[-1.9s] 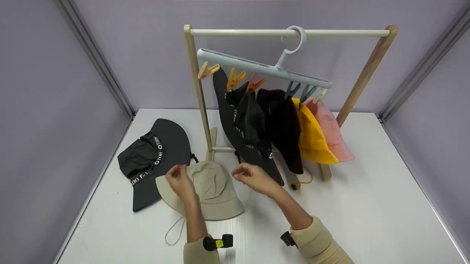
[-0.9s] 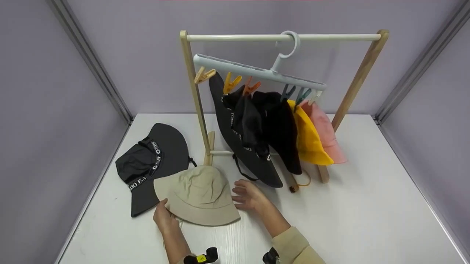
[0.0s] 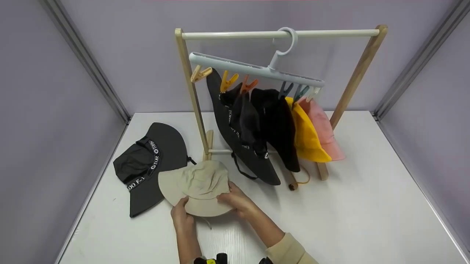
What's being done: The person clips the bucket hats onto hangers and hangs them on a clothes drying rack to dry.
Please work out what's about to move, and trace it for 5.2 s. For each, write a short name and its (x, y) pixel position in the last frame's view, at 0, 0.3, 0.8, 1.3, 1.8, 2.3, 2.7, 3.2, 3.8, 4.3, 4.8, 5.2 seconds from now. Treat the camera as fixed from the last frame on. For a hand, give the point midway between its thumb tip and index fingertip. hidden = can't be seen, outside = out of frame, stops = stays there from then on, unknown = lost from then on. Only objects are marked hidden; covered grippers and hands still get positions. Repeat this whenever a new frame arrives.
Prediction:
beige bucket hat: (200, 188) (198, 183) (201, 176) (205, 173) (214, 172) (224, 168) (233, 165) (228, 151) (225, 151) (225, 157) (231, 166) (229, 172)
left hand: (183, 195) (183, 193) (185, 188) (191, 180) (199, 177) (205, 177) (213, 159) (229, 147) (228, 151) (224, 150) (221, 149) (219, 148)
right hand: (219, 189) (218, 187) (219, 183) (223, 183) (228, 184) (234, 181) (237, 178) (236, 182) (234, 180) (234, 182) (234, 177) (235, 148)

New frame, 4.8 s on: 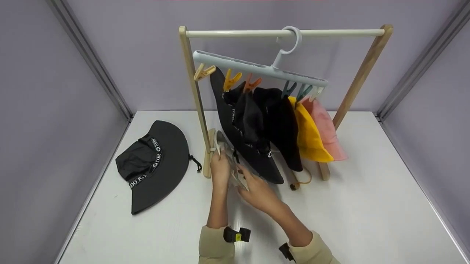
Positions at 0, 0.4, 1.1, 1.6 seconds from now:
right hand: (236, 176) (237, 147) (226, 95) unknown

